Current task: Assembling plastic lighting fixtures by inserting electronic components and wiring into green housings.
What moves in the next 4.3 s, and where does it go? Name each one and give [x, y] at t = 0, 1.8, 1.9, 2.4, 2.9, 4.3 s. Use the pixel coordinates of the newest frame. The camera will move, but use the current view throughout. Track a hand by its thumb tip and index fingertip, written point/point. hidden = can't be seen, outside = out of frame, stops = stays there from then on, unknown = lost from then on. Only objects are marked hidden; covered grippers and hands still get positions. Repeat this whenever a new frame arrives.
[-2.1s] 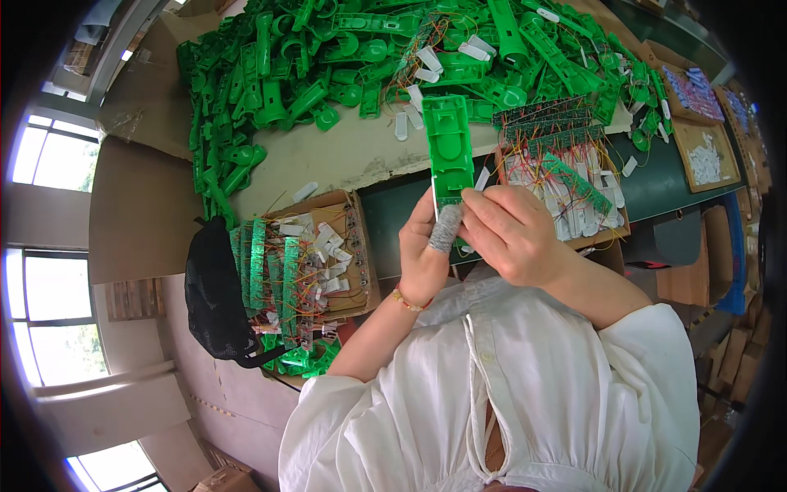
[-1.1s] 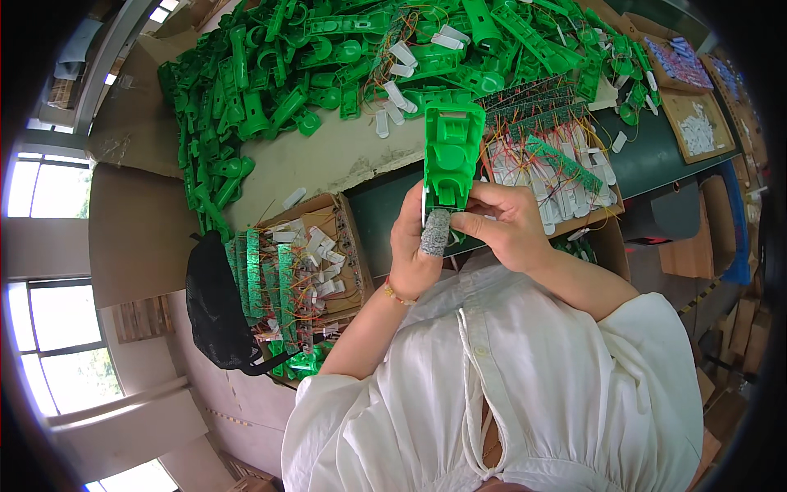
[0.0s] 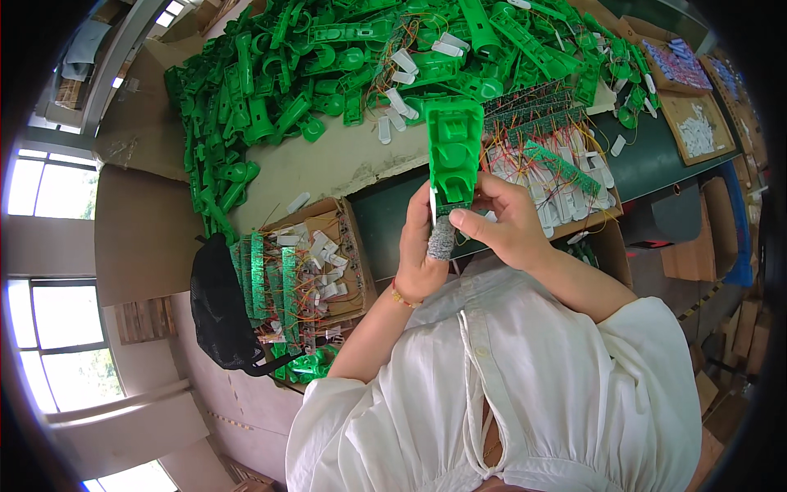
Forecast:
green plastic housing: hidden hidden hidden [362, 185] [453, 254] [465, 196]
bundle of wired circuit boards: [531, 114] [531, 114] [531, 114] [514, 114] [503, 108] [497, 66]
left hand: [450, 223]/[440, 180] [329, 130]/[313, 118] [294, 129]/[275, 122] [312, 136]/[341, 130] [443, 231]/[480, 239] [439, 216]/[416, 207]
right hand: [456, 213]/[449, 189] [603, 217]/[598, 209] [607, 196]/[604, 191] [550, 172]/[532, 97] [545, 121]/[502, 75] [480, 213]/[474, 186]

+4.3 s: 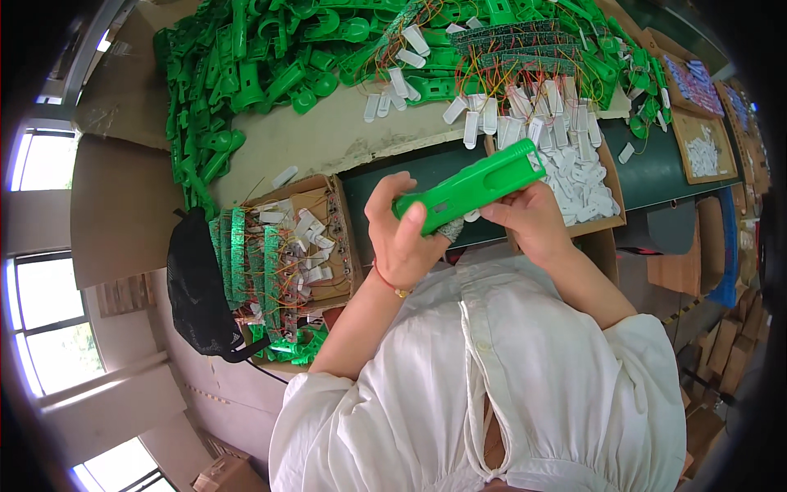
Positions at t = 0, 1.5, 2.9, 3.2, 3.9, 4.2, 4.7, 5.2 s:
green plastic housing: [472, 188] [466, 163] [400, 110] [382, 101] [439, 90] [439, 125] [446, 129] [444, 138]
green circuit board strip with wires: hidden hidden hidden hidden hidden [459, 165] [454, 182] [458, 187]
white plastic switch piece: hidden [476, 194] hidden hidden hidden [424, 162] stops
left hand: [440, 206]/[425, 200] [489, 217]/[458, 154] [452, 149]/[449, 133] [445, 134]/[430, 105] [421, 128]/[445, 109] [384, 126]/[446, 113] [401, 144]/[445, 115] [442, 178]/[453, 140]
right hand: [486, 207]/[482, 178] [482, 191]/[487, 185] [502, 162]/[496, 146] [497, 151]/[500, 137] [487, 185]/[483, 161] [497, 185]/[482, 155] [487, 196]/[481, 175] [476, 197]/[462, 170]

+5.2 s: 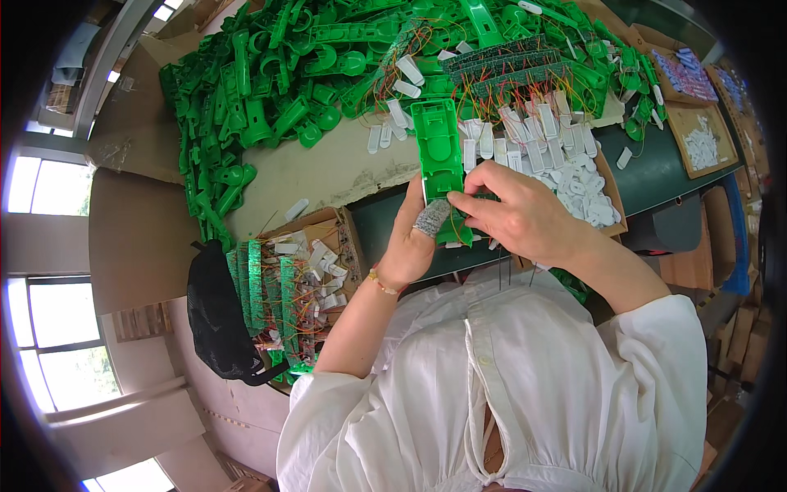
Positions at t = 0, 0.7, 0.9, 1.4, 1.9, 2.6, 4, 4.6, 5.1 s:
green plastic housing: [441, 167] [438, 164] [414, 162] [441, 164] [460, 159] [463, 166] [618, 194] [625, 252] hidden
green circuit board strip with wires: [457, 214] hidden hidden hidden hidden hidden [478, 194] stops
white plastic switch piece: [424, 191] [425, 193] [401, 180] [425, 198] [439, 195] [443, 176] hidden [640, 269] hidden
left hand: [441, 206]/[451, 168] [442, 192]/[435, 162] [426, 185]/[425, 156] [453, 216]/[450, 163] [459, 219]/[446, 159] [435, 185]/[456, 161] [301, 143]/[290, 111] [338, 171]/[333, 152] [318, 168]/[320, 139]
right hand: [476, 221]/[460, 197] [477, 198]/[491, 196] [514, 176]/[521, 155] [463, 209]/[452, 187] [469, 206]/[457, 167] [471, 187]/[459, 171] [659, 163]/[591, 155] [662, 218]/[639, 213] [575, 184]/[566, 173]

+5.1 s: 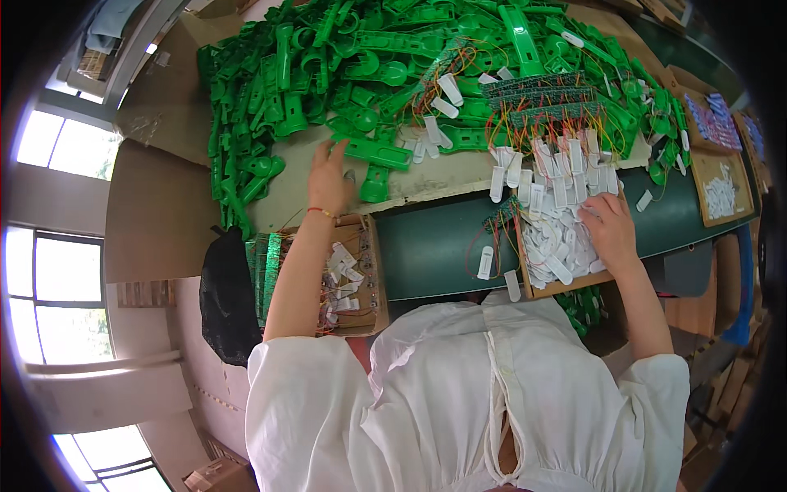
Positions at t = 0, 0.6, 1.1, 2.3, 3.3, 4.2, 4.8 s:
green plastic housing: [373, 151] [407, 165] [473, 191] [373, 165] [403, 197] [427, 188] [448, 193]
green circuit board strip with wires: [500, 219] [500, 219] [500, 219] [500, 219] [489, 229] [465, 247] [460, 244]
white plastic switch piece: hidden [504, 212] [479, 231] [379, 198] hidden hidden [430, 225]
left hand: [345, 172]/[349, 143] [393, 182]/[414, 169] [491, 255]/[471, 188] [413, 213]/[392, 179] [414, 217]/[414, 183] [401, 199]/[449, 197] [413, 215]/[446, 187]
right hand: [592, 220]/[585, 208] [511, 216]/[519, 180] [483, 231]/[497, 191] [495, 210]/[499, 198] [507, 235]/[505, 219] [493, 258]/[491, 232] [488, 256]/[479, 231]

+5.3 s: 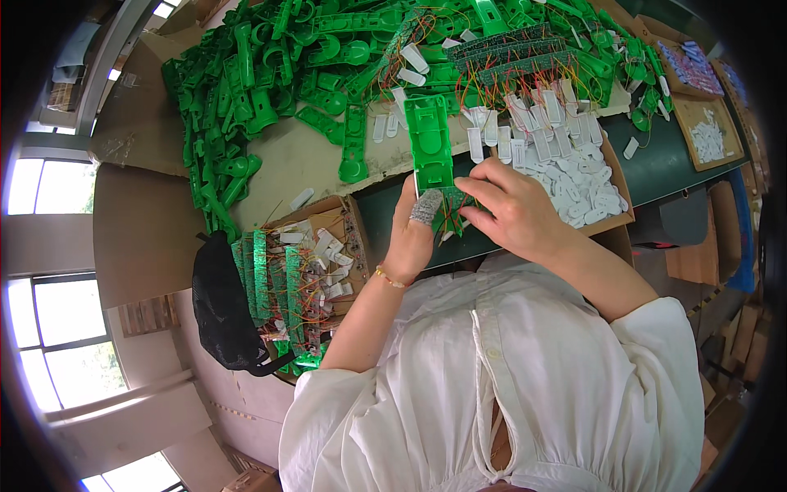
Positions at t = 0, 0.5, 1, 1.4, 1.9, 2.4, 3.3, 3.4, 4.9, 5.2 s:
green plastic housing: [432, 160] [438, 158] [429, 149] [462, 154] [473, 155] [474, 149] [575, 155] [581, 154] hidden hidden
green plastic housing: [354, 144] [354, 144] [354, 144] [354, 144] [354, 144] [354, 144] [361, 125] [359, 123] [522, 177] [518, 185]
green circuit board strip with wires: [454, 197] [459, 191] [508, 181] [550, 174] stops
white plastic switch piece: [416, 184] [422, 179] [416, 174] [442, 185] [457, 186] [464, 176] hidden hidden hidden hidden
left hand: [434, 193]/[441, 171] [439, 188]/[444, 169] [443, 181]/[447, 160] [470, 202]/[473, 166] [450, 184]/[477, 164] [466, 191]/[459, 161] [358, 157]/[348, 128] [356, 157]/[345, 129] [485, 201]/[471, 172] [477, 205]/[470, 202]
right hand: [470, 212]/[464, 183] [476, 203]/[472, 177] [524, 168]/[520, 129] [483, 203]/[470, 174] [488, 190]/[476, 173] [489, 175]/[468, 164] [607, 132]/[541, 126] [612, 133]/[547, 125] [574, 194]/[576, 184] [574, 183]/[576, 182]

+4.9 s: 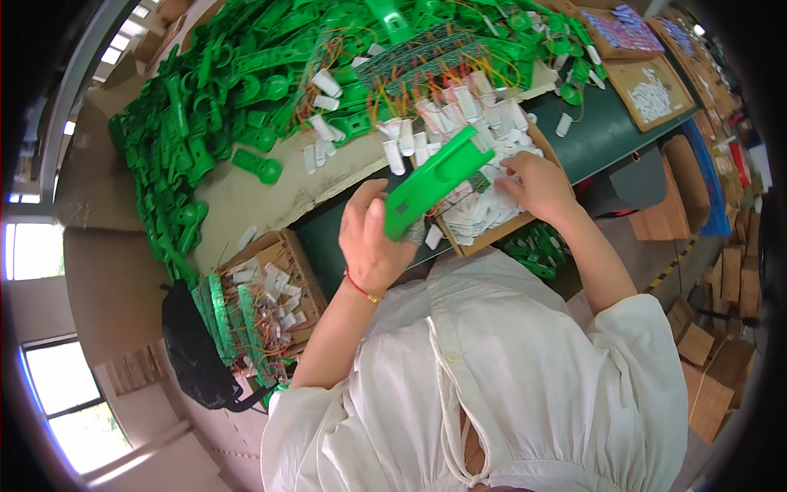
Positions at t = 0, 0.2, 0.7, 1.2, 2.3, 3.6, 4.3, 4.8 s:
green plastic housing: [437, 181] [421, 192] [398, 196] [386, 196] [395, 192] [398, 186] [336, 205] [366, 200]
green circuit board strip with wires: [477, 181] [477, 181] [477, 181] [477, 181] [477, 181] [477, 181] [477, 181] [451, 154]
white plastic switch piece: hidden hidden [476, 180] [449, 186] [442, 187] hidden hidden hidden
left hand: [409, 211]/[371, 189] [399, 217]/[370, 220] [396, 216]/[334, 233] [403, 214]/[317, 218] [404, 235]/[399, 219] [411, 238]/[407, 221] [333, 225]/[344, 202] [365, 223]/[370, 199]
right hand: [506, 184]/[507, 173] [506, 173]/[508, 171] [478, 186]/[479, 172] [455, 187]/[449, 182] [451, 186]/[446, 183] [419, 201]/[430, 192] [494, 196]/[490, 190] [462, 200]/[455, 186]

